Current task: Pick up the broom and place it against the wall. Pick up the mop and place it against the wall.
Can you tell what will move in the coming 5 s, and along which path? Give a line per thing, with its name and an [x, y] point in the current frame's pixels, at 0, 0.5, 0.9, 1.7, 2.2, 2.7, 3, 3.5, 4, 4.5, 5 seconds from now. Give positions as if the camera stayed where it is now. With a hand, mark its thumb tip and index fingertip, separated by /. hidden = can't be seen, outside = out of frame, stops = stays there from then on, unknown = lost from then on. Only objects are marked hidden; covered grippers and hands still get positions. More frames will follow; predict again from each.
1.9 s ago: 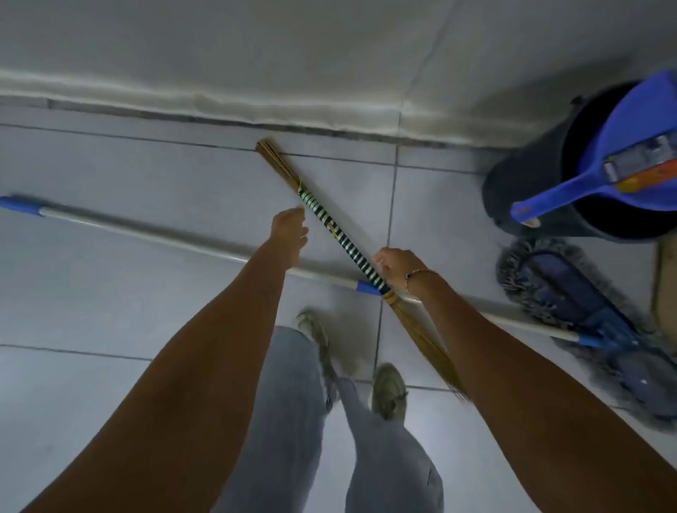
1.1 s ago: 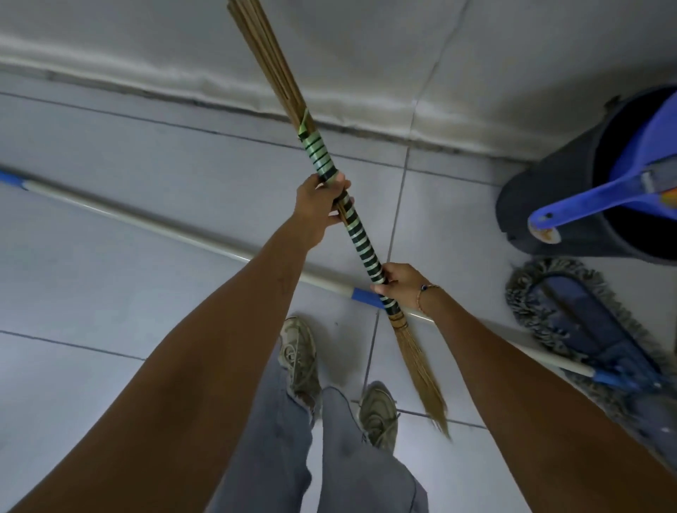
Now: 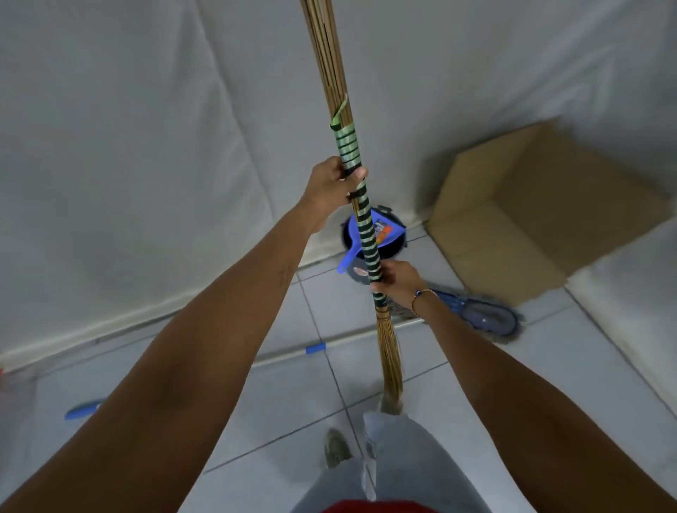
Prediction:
straw broom with green and black striped wrap: [366, 226] [533, 228] [614, 222] [567, 151] [534, 145] [511, 167] [500, 173] [494, 174] [509, 161] [493, 218] [493, 218]
left hand: [364, 174]/[359, 171] [616, 177]/[607, 172] outside [673, 67]/[651, 69] [628, 63]/[612, 63] [581, 95]/[570, 96] [566, 111]/[557, 109] [557, 117]/[547, 114] [540, 136]/[535, 139] [508, 209]/[482, 200] [451, 306]/[428, 310]
right hand: [371, 288]/[373, 274] [536, 294]/[539, 286] [644, 285]/[644, 280] [602, 171]/[602, 167] [578, 147]/[577, 148] [546, 157]/[545, 158] [532, 163]/[532, 164] [529, 161]/[529, 165] [552, 142]/[548, 148] [521, 192]/[510, 194] [463, 270]/[460, 276]

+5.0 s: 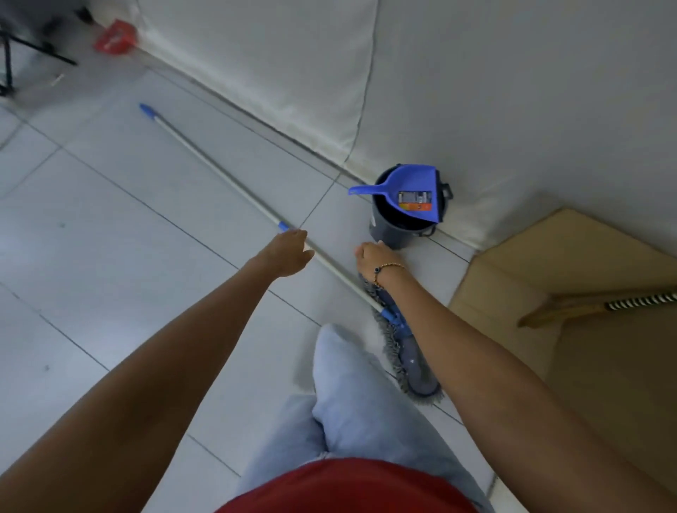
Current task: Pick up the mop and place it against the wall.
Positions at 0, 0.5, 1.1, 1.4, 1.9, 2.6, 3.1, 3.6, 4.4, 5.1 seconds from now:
blue flat mop with long white handle: [285, 227] [285, 227] [285, 227] [285, 227] [285, 228] [292, 231] [286, 165] [313, 101] [398, 181] [553, 240]
left hand: [309, 251]/[299, 239] [212, 177]/[204, 169] [160, 112]/[159, 116] [172, 125]/[176, 129] [217, 174]/[215, 172] [229, 156]/[230, 163] [214, 10]/[212, 11] outside outside outside
right hand: [364, 248]/[365, 256] [262, 178]/[270, 186] [220, 123]/[213, 123] [231, 146]/[236, 155] [273, 207]/[281, 204] [273, 214]/[279, 216] [272, 158]/[280, 157] [302, 92]/[301, 89] [388, 158]/[390, 162] [541, 224]/[554, 228]

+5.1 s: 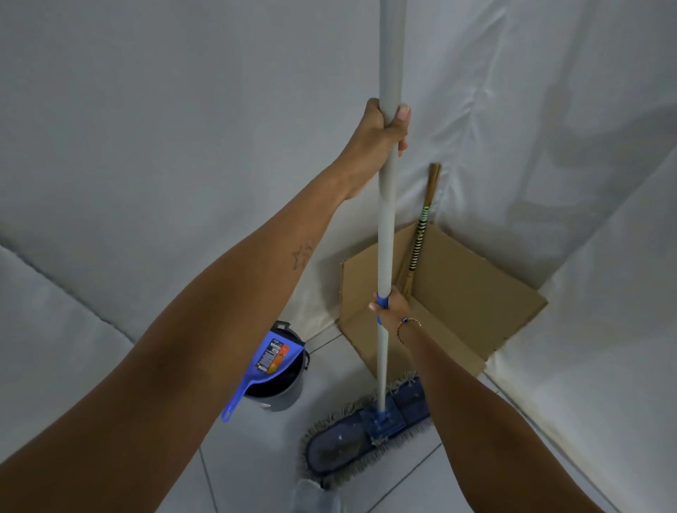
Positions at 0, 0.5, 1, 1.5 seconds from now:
blue flat mop with long white handle: [383, 304] [391, 224] [413, 195] [408, 195]
left hand: [406, 115]/[400, 121] [405, 79]/[401, 83] [415, 85]/[412, 88] [408, 103]/[406, 104]
right hand: [371, 307]/[375, 298] [382, 242]/[386, 238] [398, 220]/[400, 216] [392, 219]/[393, 220]

